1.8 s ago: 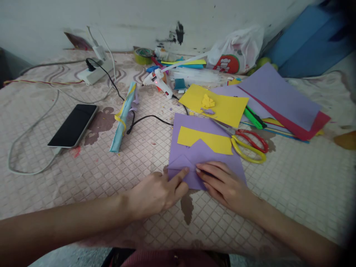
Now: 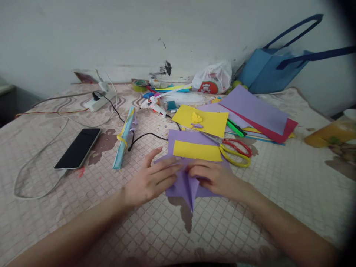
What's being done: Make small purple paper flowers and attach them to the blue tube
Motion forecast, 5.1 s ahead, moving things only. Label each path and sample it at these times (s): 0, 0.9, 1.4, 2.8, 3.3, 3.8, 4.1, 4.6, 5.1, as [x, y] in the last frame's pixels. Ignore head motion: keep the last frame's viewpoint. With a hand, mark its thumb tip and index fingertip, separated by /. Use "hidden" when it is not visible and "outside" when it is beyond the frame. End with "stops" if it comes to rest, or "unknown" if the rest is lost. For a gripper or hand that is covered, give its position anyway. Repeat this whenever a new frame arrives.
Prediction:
folded purple paper piece: [179, 178] [180, 177] [184, 178] [179, 176] [175, 173] [173, 175] stops
left hand: [173, 180]/[178, 182] [181, 193]/[189, 187] [185, 191]/[186, 188] [188, 192]/[187, 189] [184, 185]/[182, 186] [181, 192]/[189, 185] [180, 192]/[189, 184] [180, 197]/[190, 189] [180, 196]/[189, 185]
right hand: [195, 180]/[190, 183] [206, 183]/[197, 183] [203, 180]/[198, 177] [201, 187]/[196, 185] [189, 175]/[195, 179] [189, 174]/[191, 174] stops

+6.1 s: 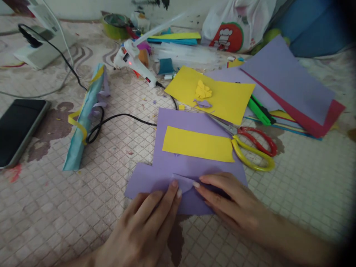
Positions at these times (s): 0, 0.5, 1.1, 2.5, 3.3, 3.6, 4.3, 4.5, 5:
left hand: [162, 224]/[180, 200] [163, 226]/[181, 201] [162, 225]/[181, 200] [164, 223]/[179, 199] [162, 216]/[178, 197] [160, 218]/[178, 198] [156, 213]/[181, 192] [165, 218]/[183, 193] [167, 227]/[173, 198]
right hand: [212, 201]/[197, 190] [210, 196]/[193, 186] [211, 200]/[198, 191] [212, 201]/[198, 189] [208, 203]/[192, 187] [209, 201]/[197, 188] [202, 203]/[189, 186] stops

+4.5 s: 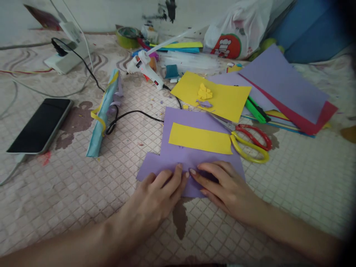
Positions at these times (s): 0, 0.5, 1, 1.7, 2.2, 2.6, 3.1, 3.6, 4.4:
folded purple paper piece: [167, 165] [168, 167] [169, 168] [171, 170] [175, 172] [171, 171] [167, 179] [167, 148] [170, 150]
left hand: [171, 198]/[187, 179] [173, 206]/[178, 183] [178, 218]/[182, 183] [178, 219]/[181, 187] [169, 190]/[176, 178] [174, 180]/[175, 159] [173, 172]/[172, 147] [185, 170]/[183, 167] [182, 164]/[183, 168]
right hand: [203, 188]/[192, 174] [202, 188]/[192, 173] [201, 188]/[192, 174] [209, 191]/[198, 176] [184, 175]/[190, 169] [184, 179]/[185, 173] [185, 178]/[193, 179] [189, 165]/[196, 170] [189, 163]/[197, 170]

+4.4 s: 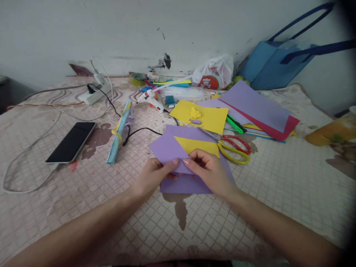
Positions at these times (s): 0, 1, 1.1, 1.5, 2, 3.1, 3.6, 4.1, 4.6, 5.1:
folded purple paper piece: [171, 152] [170, 152] [171, 152] [172, 152] [178, 150] [169, 149] [166, 148] [162, 145] [168, 148] [176, 155]
left hand: [180, 161]/[181, 167] [185, 170]/[183, 171] [186, 172]/[185, 168] [185, 168]/[182, 176] [182, 167]/[180, 170] [179, 164]/[174, 174] [175, 160]/[168, 173] [172, 157]/[166, 168] [177, 162]/[169, 171] [182, 171]/[175, 174]
right hand: [185, 160]/[191, 166] [187, 156]/[191, 165] [187, 156]/[192, 165] [186, 157]/[191, 165] [190, 154]/[196, 163] [181, 169]/[185, 168] [192, 158]/[190, 176] [191, 160]/[187, 177] [183, 176]/[192, 180] [184, 169]/[193, 177]

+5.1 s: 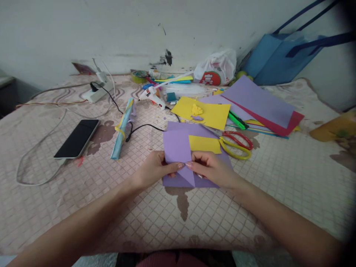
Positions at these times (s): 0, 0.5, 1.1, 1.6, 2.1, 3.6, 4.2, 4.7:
folded purple paper piece: [178, 151] [183, 146] [187, 142] [186, 143] [185, 144] [178, 143] [172, 139] [178, 144]
left hand: [184, 165]/[177, 169] [187, 164]/[182, 169] [196, 178]/[189, 180] [188, 164]/[182, 170] [181, 154]/[174, 162] [176, 152]/[169, 160] [170, 147]/[165, 152] [174, 154]/[167, 159]
right hand: [185, 164]/[194, 171] [188, 157]/[197, 166] [190, 154]/[196, 162] [189, 154]/[194, 162] [188, 157]/[191, 164] [201, 147]/[201, 149] [228, 145]/[236, 142] unknown

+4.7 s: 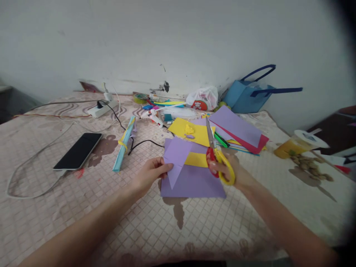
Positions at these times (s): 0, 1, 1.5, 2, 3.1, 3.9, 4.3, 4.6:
folded purple paper piece: [176, 157] [173, 150] [168, 149] [169, 150] [172, 155] stops
red and yellow scissors: [210, 154] [193, 156] [200, 173] [207, 192] [197, 188] stops
left hand: [173, 166]/[167, 170] [172, 164]/[171, 167] [167, 161]/[169, 160] [167, 164]/[171, 162] [170, 169]/[172, 167] stops

